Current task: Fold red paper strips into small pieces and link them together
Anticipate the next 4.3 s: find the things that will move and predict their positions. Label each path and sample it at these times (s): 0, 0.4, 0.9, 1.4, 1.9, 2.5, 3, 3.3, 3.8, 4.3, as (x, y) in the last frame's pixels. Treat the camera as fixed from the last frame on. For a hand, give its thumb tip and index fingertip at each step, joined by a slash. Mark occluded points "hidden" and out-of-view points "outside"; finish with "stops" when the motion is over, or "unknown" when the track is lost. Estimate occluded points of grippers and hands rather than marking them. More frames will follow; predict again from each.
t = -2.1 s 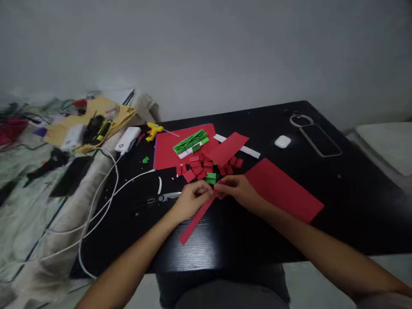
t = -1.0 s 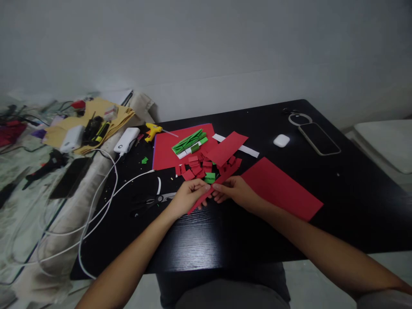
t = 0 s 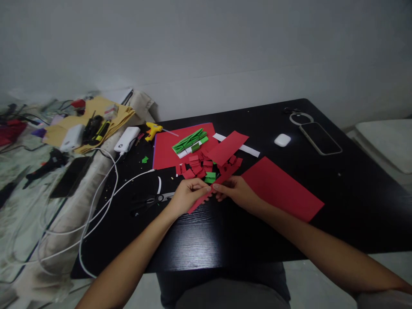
long red paper strip: (214, 188) (215, 187) (210, 195) (215, 185) (218, 183) (218, 183) (222, 181) stops
right hand: (212, 186)/(213, 189) (216, 182)/(218, 187) (214, 183)/(217, 188) (223, 172)/(224, 176) (211, 187)/(217, 192) (212, 188)/(215, 192) stops

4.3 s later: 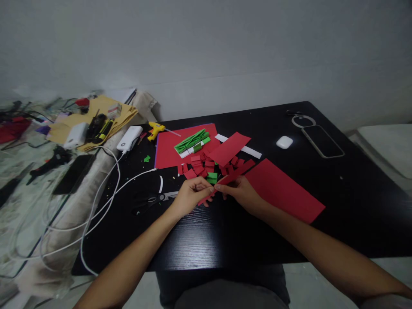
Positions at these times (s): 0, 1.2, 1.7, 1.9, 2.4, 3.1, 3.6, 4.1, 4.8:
long red paper strip: (226, 180) (218, 185) (217, 185) (218, 184) (225, 177) (226, 177) (228, 174) (231, 172) (237, 170)
right hand: (215, 186)/(216, 190) (225, 171)/(228, 176) (227, 170)/(227, 168) (215, 183)/(218, 189) (221, 174)/(225, 182) (215, 184)/(216, 188) (217, 181)/(217, 184) (215, 184)/(215, 187) (217, 181)/(217, 184)

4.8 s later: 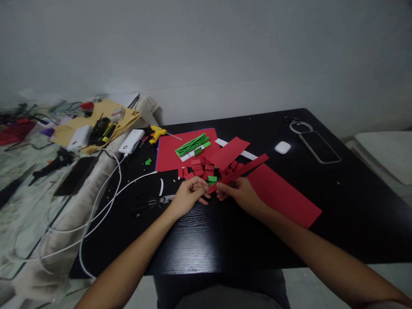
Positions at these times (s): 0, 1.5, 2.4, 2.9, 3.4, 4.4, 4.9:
long red paper strip: (236, 174) (233, 176) (227, 175) (214, 191) (214, 191) (219, 179) (219, 178)
right hand: (217, 184)/(216, 187) (215, 186)/(217, 189) (243, 158)/(244, 160) (225, 174)/(226, 176) (225, 173)/(226, 174) (218, 185)/(215, 177) (217, 184)/(217, 180)

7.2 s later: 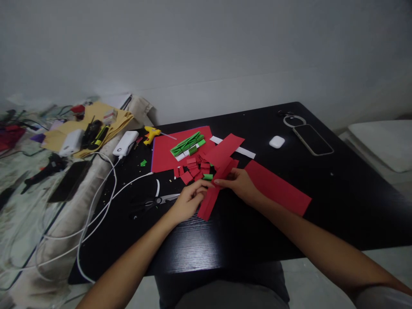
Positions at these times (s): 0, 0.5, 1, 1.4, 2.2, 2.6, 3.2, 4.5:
long red paper strip: (216, 186) (216, 185) (216, 184) (212, 183) (213, 184) (211, 189) (211, 192) (219, 196)
left hand: (207, 194)/(213, 189) (213, 199)/(219, 193) (211, 192)/(210, 198) (208, 187)/(203, 197) (211, 190)/(207, 196) (210, 189)/(206, 190) (211, 192)/(208, 177) (210, 192)/(212, 182)
right hand: (215, 182)/(216, 177) (214, 187)/(211, 177) (219, 177)/(221, 172) (221, 173)/(216, 175) (215, 181)/(215, 176) (212, 186)/(212, 181) stops

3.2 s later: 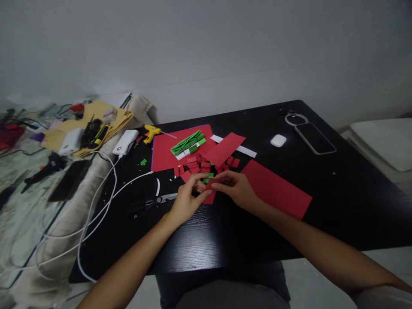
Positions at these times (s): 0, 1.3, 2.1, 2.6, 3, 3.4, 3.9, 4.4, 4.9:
long red paper strip: (211, 191) (220, 195) (221, 196) stops
left hand: (211, 191)/(208, 176) (210, 192)/(212, 181) (211, 195)/(215, 184) (210, 195)/(213, 187) stops

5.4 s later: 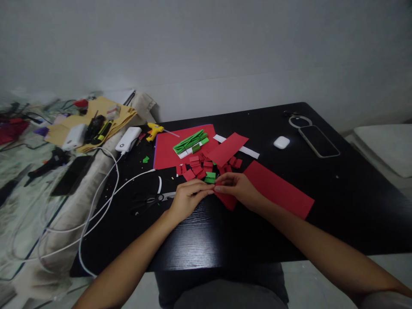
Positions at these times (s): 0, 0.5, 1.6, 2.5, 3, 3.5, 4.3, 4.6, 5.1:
long red paper strip: (225, 198) (223, 197) (221, 199) (208, 186) (203, 184) (203, 182) (204, 180) (206, 182) (207, 190)
left hand: (212, 192)/(215, 188) (207, 186)/(208, 185) (211, 189)/(212, 188) (195, 178)/(197, 180) (191, 176)/(193, 177) (188, 174)/(190, 175) (191, 173)/(191, 176) (192, 173)/(192, 178) (205, 183)/(204, 186)

